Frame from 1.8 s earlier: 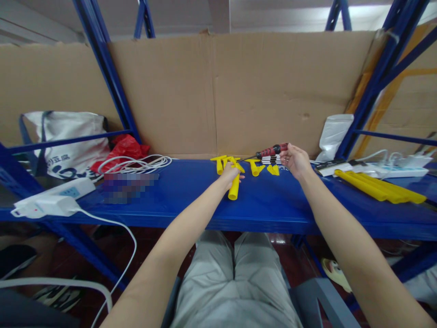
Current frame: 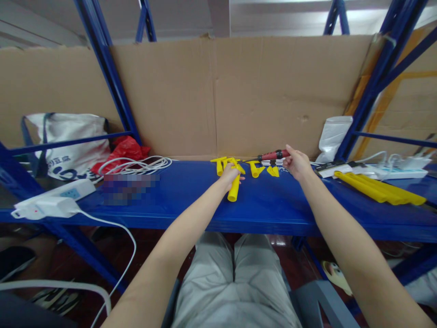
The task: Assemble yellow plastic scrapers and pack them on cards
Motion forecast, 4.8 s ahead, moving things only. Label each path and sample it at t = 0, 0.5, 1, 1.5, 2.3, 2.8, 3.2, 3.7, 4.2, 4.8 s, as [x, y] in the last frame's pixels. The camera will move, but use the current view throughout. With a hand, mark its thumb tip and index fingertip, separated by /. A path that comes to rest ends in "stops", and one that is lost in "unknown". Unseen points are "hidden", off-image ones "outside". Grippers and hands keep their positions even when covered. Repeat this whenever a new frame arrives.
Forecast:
red and black screwdriver: [270, 157] [275, 157] [266, 166] [259, 178] stops
right hand: [284, 142]/[292, 153] [289, 146]/[295, 152] [278, 152]/[285, 155] [269, 173]/[272, 175] [271, 176]/[272, 184] [268, 174]/[272, 182] [268, 175]/[272, 183] [273, 175]/[275, 181] [284, 161]/[281, 154] [266, 161]/[264, 159]

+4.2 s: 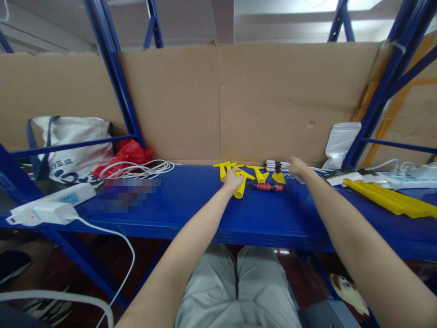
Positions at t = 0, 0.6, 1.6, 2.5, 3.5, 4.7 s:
yellow plastic scraper: [241, 185] [240, 185] [240, 185] [240, 185] [240, 185] [221, 171]
black and white packaging card: [277, 162] [274, 164] [253, 163] [247, 162] [250, 161] [252, 158]
left hand: [241, 177]/[242, 171] [237, 175]/[238, 167] [248, 162]/[250, 168] [235, 164]/[239, 163] [237, 168]/[240, 169] [217, 161]/[218, 163]
right hand: [289, 167]/[286, 159] [271, 166]/[269, 164] [257, 168]/[248, 165] [260, 164]/[255, 159] [258, 164]/[261, 166] [263, 160]/[266, 161]

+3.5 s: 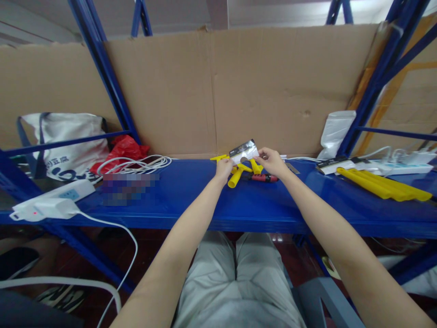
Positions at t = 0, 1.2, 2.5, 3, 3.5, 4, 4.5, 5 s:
yellow plastic scraper: [236, 177] [217, 164] hidden [254, 177] [256, 178] [263, 178] [259, 172] [259, 172]
left hand: [233, 161]/[236, 161] [213, 155]/[214, 157] unknown
right hand: [253, 156]/[256, 158] [257, 152]/[261, 153] [250, 157]/[254, 157] [253, 151]/[258, 155] [254, 152]/[261, 155] [257, 155]/[260, 154] [254, 159]/[254, 155] [250, 169]/[243, 166]

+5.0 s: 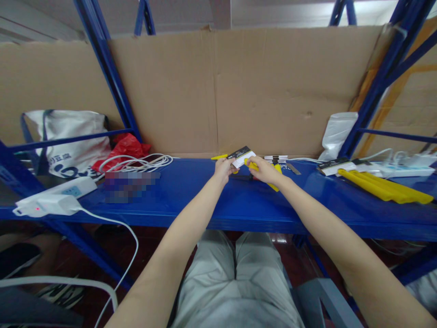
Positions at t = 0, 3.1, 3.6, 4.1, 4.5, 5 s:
yellow plastic scraper: [259, 172] [381, 178] [383, 178] stops
black and white packaging card: [241, 157] [361, 163] [361, 162] stops
left hand: [235, 159]/[233, 156] [238, 165]/[238, 159] [239, 164]/[238, 160] [236, 165]/[238, 162] [233, 172]/[234, 168] [234, 169]/[235, 165]
right hand: [251, 169]/[244, 165] [367, 174]/[363, 169] unknown

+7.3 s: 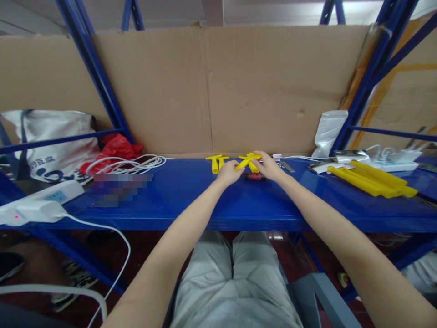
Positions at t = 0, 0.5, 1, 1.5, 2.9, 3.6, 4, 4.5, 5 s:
yellow plastic scraper handle: [238, 168] [226, 172] [226, 176] [226, 176] [225, 173] [227, 174] [231, 176] stops
thin metal scraper blade: [287, 167] [287, 167] [287, 167] [287, 166] [247, 164] [251, 166] [260, 171] stops
left hand: [243, 167]/[241, 167] [239, 166]/[237, 163] [241, 172]/[238, 170] [241, 171]/[238, 169] [240, 170]/[242, 158] [245, 172]/[251, 164] [251, 174]/[257, 168] [249, 173]/[255, 165] [249, 174]/[254, 166]
right hand: [251, 159]/[250, 152] [260, 159]/[251, 152] unknown

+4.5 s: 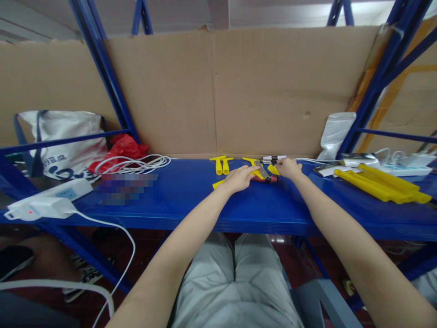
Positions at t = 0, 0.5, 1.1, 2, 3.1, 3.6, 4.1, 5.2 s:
small yellow clamp plate: [273, 169] [273, 168] [277, 166] [267, 159] [255, 169] [257, 171] [256, 168] [259, 173]
left hand: [253, 175]/[259, 167] [253, 175]/[258, 167] [253, 175]/[258, 168] [249, 176]/[251, 164] [250, 176]/[249, 163] [251, 175]/[254, 169] [250, 174]/[253, 171] [254, 178]/[254, 176]
right hand: [276, 165]/[275, 167] [274, 171]/[280, 169] [281, 168]/[284, 167] [266, 159]/[267, 159] [251, 165]/[258, 169] [254, 166]/[261, 166] [291, 169]/[287, 167] [278, 168]/[276, 169]

